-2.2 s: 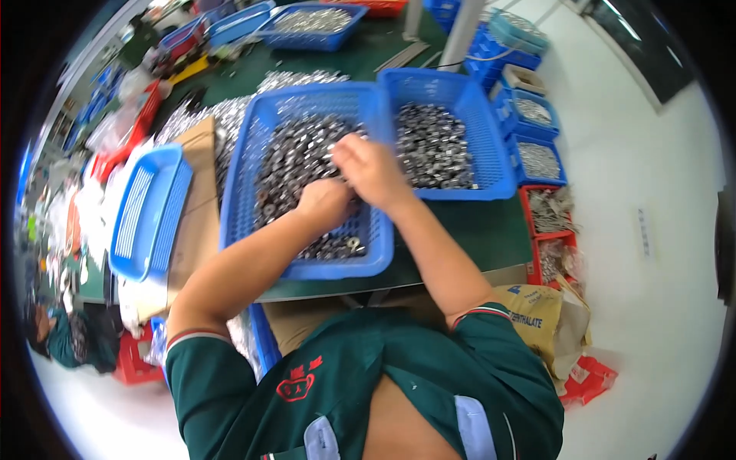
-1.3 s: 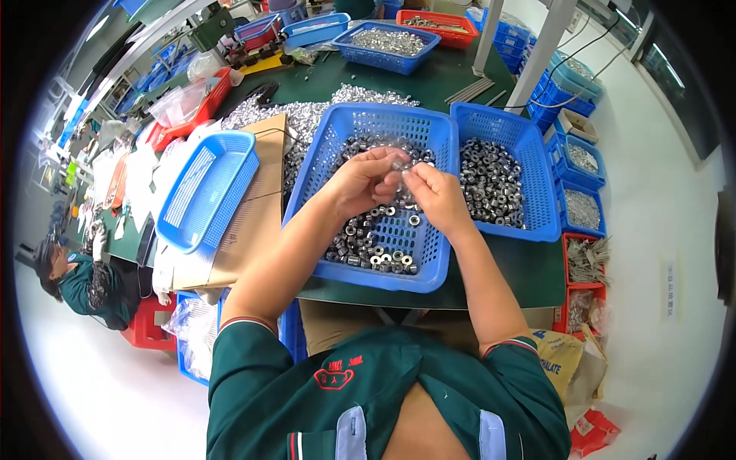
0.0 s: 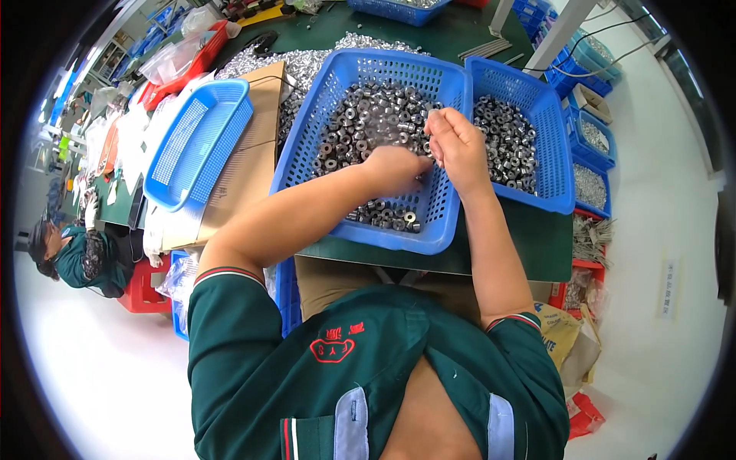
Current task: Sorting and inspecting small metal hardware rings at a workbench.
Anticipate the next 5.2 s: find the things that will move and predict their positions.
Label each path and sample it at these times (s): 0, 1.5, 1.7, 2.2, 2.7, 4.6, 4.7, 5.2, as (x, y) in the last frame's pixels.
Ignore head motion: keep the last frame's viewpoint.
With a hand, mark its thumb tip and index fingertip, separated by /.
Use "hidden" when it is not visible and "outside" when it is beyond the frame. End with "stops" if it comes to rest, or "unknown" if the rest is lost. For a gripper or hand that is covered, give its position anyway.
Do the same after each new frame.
small metal gauge pin: (432, 112) (411, 129) (418, 127) (421, 122) (412, 124) (417, 124) stops
left hand: (417, 188)/(421, 172) (413, 114)/(405, 120) (414, 113)/(409, 117) (399, 141)/(401, 143) (388, 172)/(394, 163) (405, 109)/(420, 119) (407, 113)/(413, 119) (408, 116)/(408, 125)
right hand: (432, 116)/(428, 134) (413, 134)/(422, 144) (416, 131)/(419, 149) (421, 126)/(421, 140) (414, 125)/(418, 137) (419, 130)/(418, 138) (417, 134)/(420, 140) (415, 136)/(424, 146)

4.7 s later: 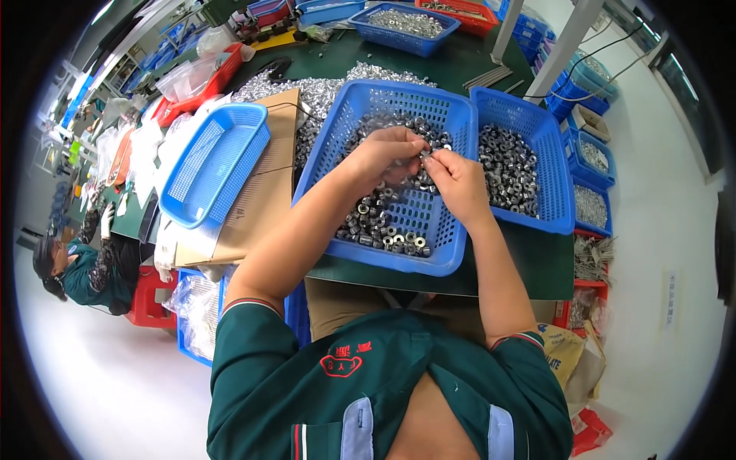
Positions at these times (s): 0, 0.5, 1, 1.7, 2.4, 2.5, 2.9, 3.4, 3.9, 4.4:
small metal gauge pin: (427, 155) (427, 157) (402, 177) (410, 168) (418, 158) (419, 156) (433, 154) (424, 161) stops
small metal ring: hidden hidden hidden hidden hidden hidden (417, 142) (422, 155) (423, 155) hidden
left hand: (418, 142)/(423, 147) (419, 145)/(418, 153) (509, 151)/(509, 145) (537, 147)/(543, 140) (393, 202)/(398, 199) (397, 195)/(403, 193) (411, 132)/(424, 135) (419, 145)/(416, 153) (421, 146)/(418, 154) (385, 148)/(389, 142)
right hand: (428, 162)/(430, 167) (425, 163)/(433, 173) (405, 181)/(415, 180) (414, 169)/(420, 159) (422, 158)/(430, 166) (422, 158)/(430, 166) (436, 156)/(436, 160) (426, 165)/(431, 169) (427, 165)/(434, 173) (424, 164)/(435, 176)

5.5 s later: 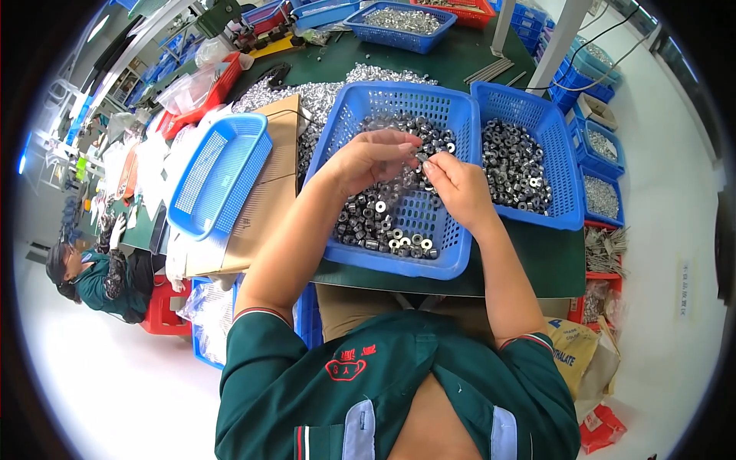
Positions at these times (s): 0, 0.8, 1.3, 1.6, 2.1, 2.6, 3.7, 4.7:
small metal ring: hidden hidden hidden hidden hidden (425, 187) (425, 164) hidden
left hand: (408, 146)/(415, 145) (421, 156)/(415, 163) (403, 164)/(403, 162) (379, 205)/(391, 198) (386, 208)/(392, 205) (423, 196)/(415, 193) (425, 154)/(418, 167) (407, 180)/(405, 174)

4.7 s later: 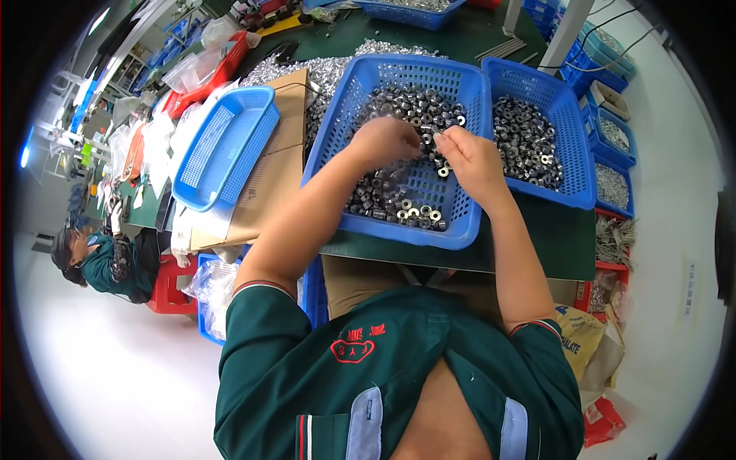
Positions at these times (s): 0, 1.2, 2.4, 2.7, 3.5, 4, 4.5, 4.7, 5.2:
small metal gauge pin: (437, 136) (436, 136) (425, 146) (413, 155) (425, 143) (433, 134) (450, 134) stops
left hand: (417, 151)/(415, 146) (426, 121)/(435, 125) (424, 92)/(430, 99) (527, 128)/(525, 126) (496, 86)/(498, 75) (383, 170)/(393, 165) (439, 125)/(445, 124) (434, 105)/(444, 106) (436, 117)/(436, 123)
right hand: (438, 137)/(445, 148) (437, 140)/(447, 149) (427, 149)/(438, 157) (419, 159)/(430, 163) (428, 146)/(441, 153) (436, 139)/(446, 146) (450, 138)/(456, 147) (451, 136)/(454, 144) (446, 132)/(448, 132)

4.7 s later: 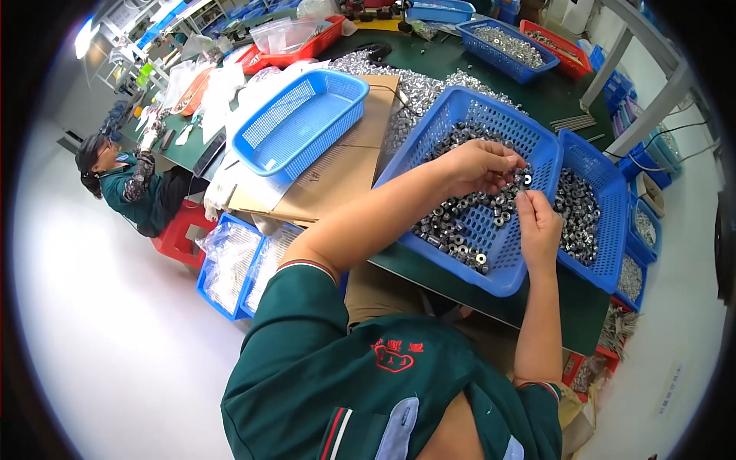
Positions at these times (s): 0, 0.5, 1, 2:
small metal ring: (519, 172) (515, 180) (514, 187) hidden
left hand: (515, 161)/(522, 165) (515, 173)/(511, 178) (515, 183)/(509, 189) (487, 227)/(496, 219)

